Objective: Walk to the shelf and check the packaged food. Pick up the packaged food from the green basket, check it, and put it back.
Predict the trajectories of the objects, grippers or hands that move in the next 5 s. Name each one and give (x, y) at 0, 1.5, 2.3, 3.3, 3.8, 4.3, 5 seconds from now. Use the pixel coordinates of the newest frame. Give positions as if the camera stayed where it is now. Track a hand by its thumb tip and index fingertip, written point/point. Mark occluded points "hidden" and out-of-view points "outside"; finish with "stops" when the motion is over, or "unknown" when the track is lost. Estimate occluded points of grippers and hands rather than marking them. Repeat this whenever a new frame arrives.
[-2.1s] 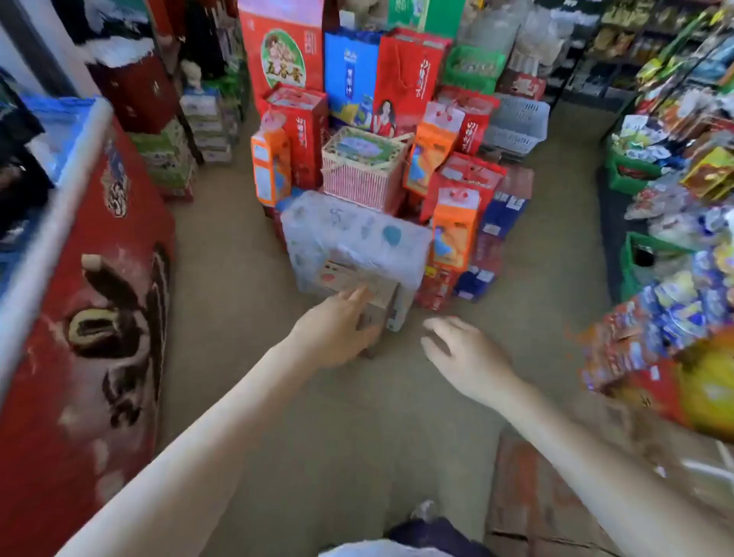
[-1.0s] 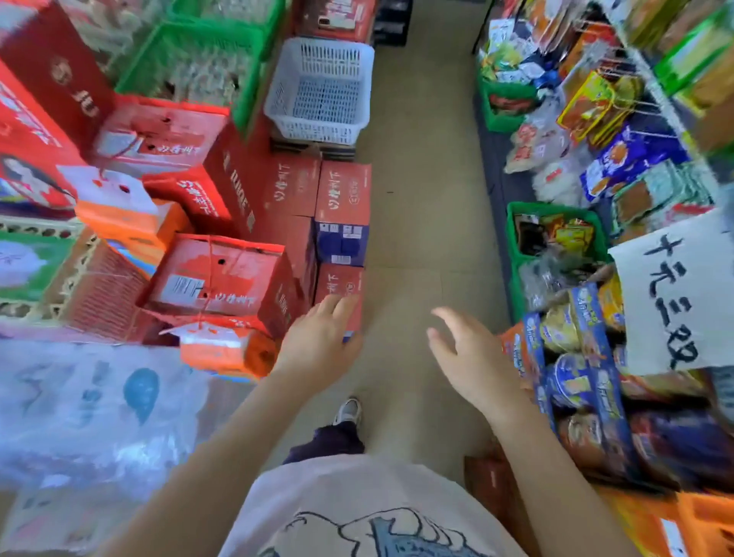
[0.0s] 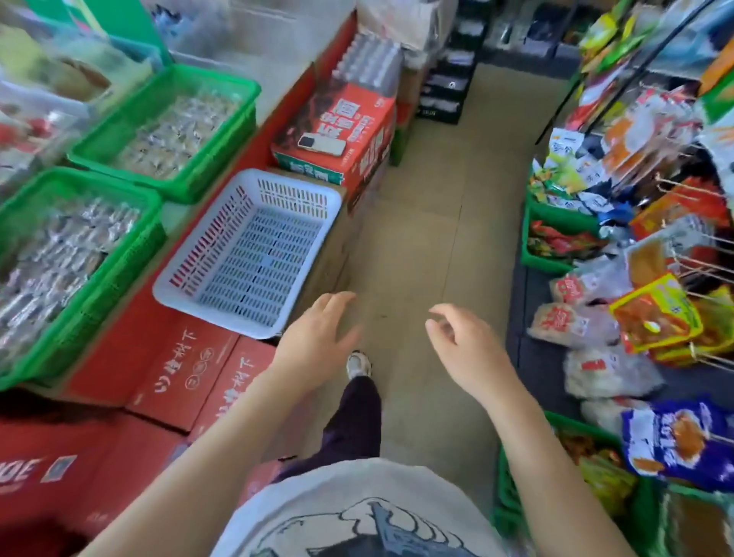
clear-wrapped toasted bread snack packet: hidden (245, 73) (243, 105) (254, 19) (262, 9) (245, 15) (233, 23)
left hand: (357, 323)/(352, 292) (265, 93)/(235, 85) (276, 114)/(241, 101) (243, 11)/(236, 24) (248, 4)/(245, 10) (245, 19)/(242, 32) (238, 27)/(228, 39)
right hand: (429, 320)/(428, 311) (253, 66)/(245, 73) (243, 89)/(239, 101) (252, 7)/(250, 10) outside/(257, 1) outside/(244, 1) (225, 5)/(228, 13)

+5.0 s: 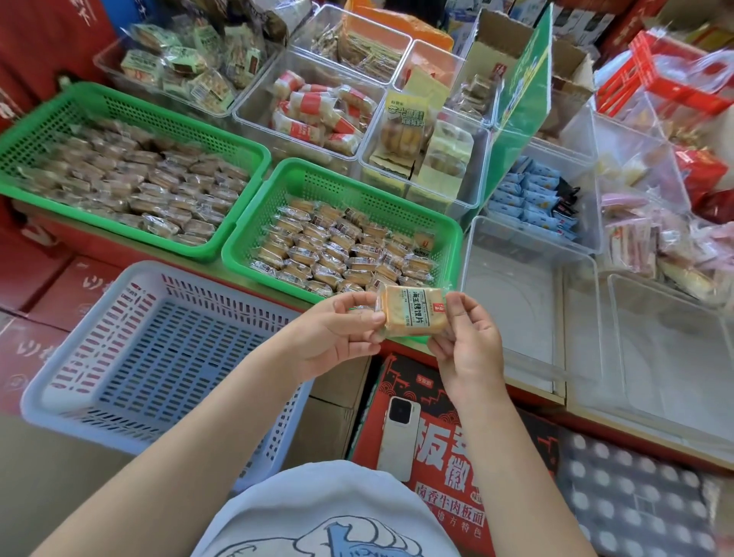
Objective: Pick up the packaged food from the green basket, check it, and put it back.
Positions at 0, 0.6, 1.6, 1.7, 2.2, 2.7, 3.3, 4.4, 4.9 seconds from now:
clear-wrapped toasted bread snack packet: (414, 310) (400, 342) (422, 296) (419, 307) (404, 309) stops
clear-wrapped toasted bread snack packet: (398, 306) (398, 306) (398, 306) (398, 306) (398, 306) (401, 309) (401, 302) (437, 308) (425, 316)
left hand: (390, 324)/(389, 306) (369, 320)/(385, 319) (385, 321)/(383, 294) (379, 328)/(378, 302) (382, 326)/(376, 304) (401, 331)/(400, 308) (398, 332)/(401, 309) (420, 289)/(426, 291) (395, 310)/(401, 307)
right hand: (447, 293)/(441, 298) (428, 329)/(425, 330) (432, 305)/(432, 287) (425, 315)/(422, 298) (414, 318)/(411, 311) (410, 297)/(411, 300) (414, 298)/(412, 300) (470, 294)/(468, 301) (453, 300)/(445, 302)

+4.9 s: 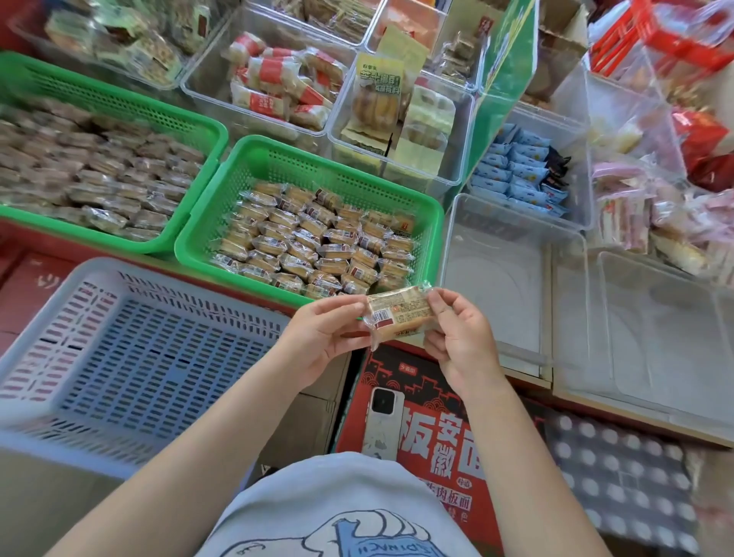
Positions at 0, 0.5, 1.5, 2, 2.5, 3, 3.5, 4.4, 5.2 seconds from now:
clear-wrapped toasted bread snack packet: (398, 312) (399, 318) (409, 304) (390, 285) (383, 298) stops
clear-wrapped toasted bread snack packet: (388, 285) (388, 285) (388, 285) (388, 285) (388, 285) (385, 277) (385, 277) (426, 271) (422, 314)
left hand: (363, 309)/(372, 304) (366, 318)/(366, 303) (380, 304)/(374, 306) (380, 308)/(365, 283) (382, 300)/(378, 281) (389, 304)/(382, 290) (388, 304)/(382, 289) (387, 281)/(386, 278) (398, 294)/(409, 298)
right hand: (427, 295)/(419, 297) (433, 306)/(427, 309) (429, 287)/(405, 299) (406, 294)/(401, 278) (394, 294)/(390, 294) (390, 279)/(393, 272) (399, 285)/(396, 280) (462, 259)/(458, 259) (435, 299)/(424, 294)

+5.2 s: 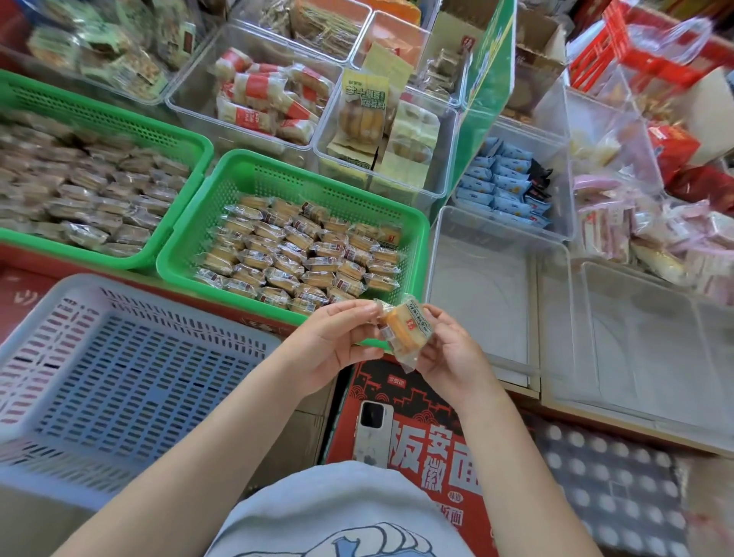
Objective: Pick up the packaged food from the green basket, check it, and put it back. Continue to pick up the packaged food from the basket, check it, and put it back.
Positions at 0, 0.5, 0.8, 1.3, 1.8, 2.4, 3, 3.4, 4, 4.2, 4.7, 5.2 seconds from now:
clear-wrapped toasted bread snack packet: (406, 328) (384, 338) (331, 334) (295, 370) (259, 366) (251, 369) hidden hidden hidden hidden hidden hidden
clear-wrapped toasted bread snack packet: (382, 283) (382, 283) (382, 283) (382, 283) (382, 283) (382, 283) (382, 283) (382, 283) (373, 278) (376, 270) (394, 278) (354, 332)
left hand: (381, 309)/(392, 313) (363, 318)/(371, 322) (316, 323)/(325, 324) (300, 379)/(301, 356) (261, 384)/(260, 355) (244, 381)/(237, 374) (282, 341)/(285, 339) (370, 306)/(367, 282) (367, 308)/(365, 284) (366, 309)/(365, 285) (369, 274)/(375, 271) (321, 312)/(342, 307)
right hand: (420, 313)/(409, 308) (377, 324)/(362, 323) (324, 343)/(337, 332) (317, 366)/(315, 361) (286, 346)/(279, 345) (278, 376)/(268, 378) (311, 348)/(307, 346) (395, 285)/(393, 286) (380, 282)/(382, 271) (382, 275)/(382, 265) (410, 278)/(417, 269) (390, 316)/(372, 320)

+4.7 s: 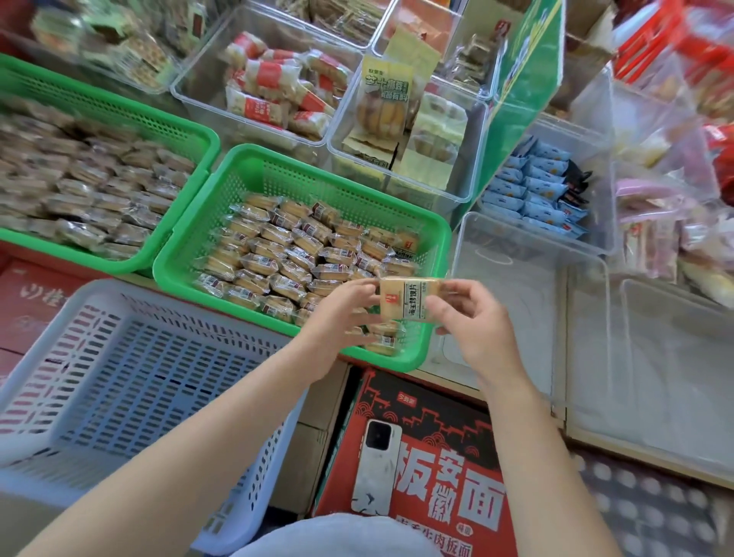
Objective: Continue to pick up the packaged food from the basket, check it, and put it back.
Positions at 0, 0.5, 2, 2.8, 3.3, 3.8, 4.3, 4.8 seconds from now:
clear-wrapped toasted bread snack packet: (408, 299) (359, 368) (374, 377) (386, 343) (417, 286) (389, 286) stops
clear-wrapped toasted bread snack packet: (396, 281) (396, 281) (396, 281) (396, 281) (396, 281) (395, 278) (393, 275) (402, 258)
left hand: (381, 293)/(388, 288) (322, 343)/(347, 335) (333, 386)/(331, 385) (368, 328)/(369, 324) (362, 306)/(368, 292) (385, 314)/(389, 281) (390, 314)/(388, 285) (392, 316)/(388, 286)
right hand: (427, 300)/(436, 289) (402, 351)/(381, 351) (419, 362)/(401, 357) (401, 330)/(398, 326) (421, 296)/(419, 276) (404, 293)/(397, 289) (415, 281)/(407, 279) (421, 250)/(421, 252)

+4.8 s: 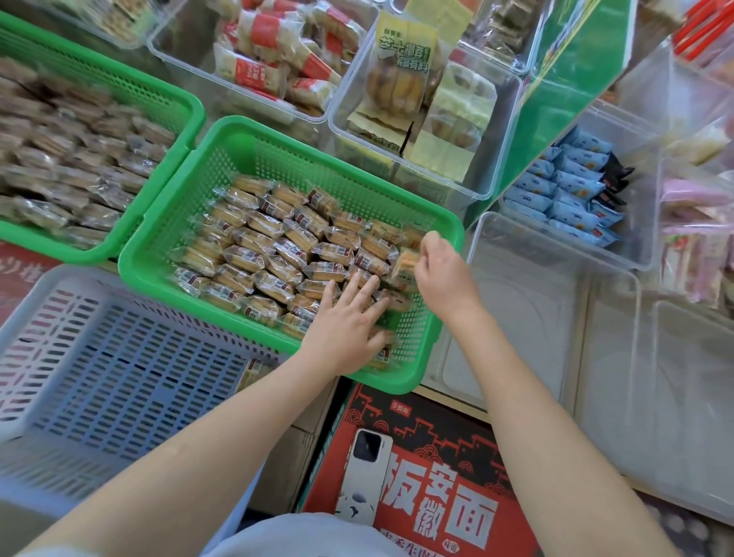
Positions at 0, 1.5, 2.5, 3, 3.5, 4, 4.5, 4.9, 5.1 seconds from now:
clear-wrapped toasted bread snack packet: (405, 264) (357, 437) (309, 462) (317, 430) (419, 311) (400, 279) stops
clear-wrapped toasted bread snack packet: (403, 272) (403, 272) (403, 272) (403, 272) (403, 272) (403, 272) (401, 269) (414, 258) (435, 255)
left hand: (388, 328)/(387, 291) (305, 438)/(319, 399) (268, 458)/(255, 475) (275, 425)/(278, 401) (350, 314)/(362, 304) (390, 322)/(390, 293) (392, 324)/(392, 292) (393, 324)/(392, 292) (396, 315)/(394, 291)
right hand: (427, 256)/(427, 259) (409, 439)/(395, 436) (359, 450)/(355, 464) (366, 420)/(357, 422) (436, 323)/(451, 306) (408, 291)/(405, 279) (415, 264)/(415, 260) (447, 263)/(434, 258) (471, 255)/(470, 255)

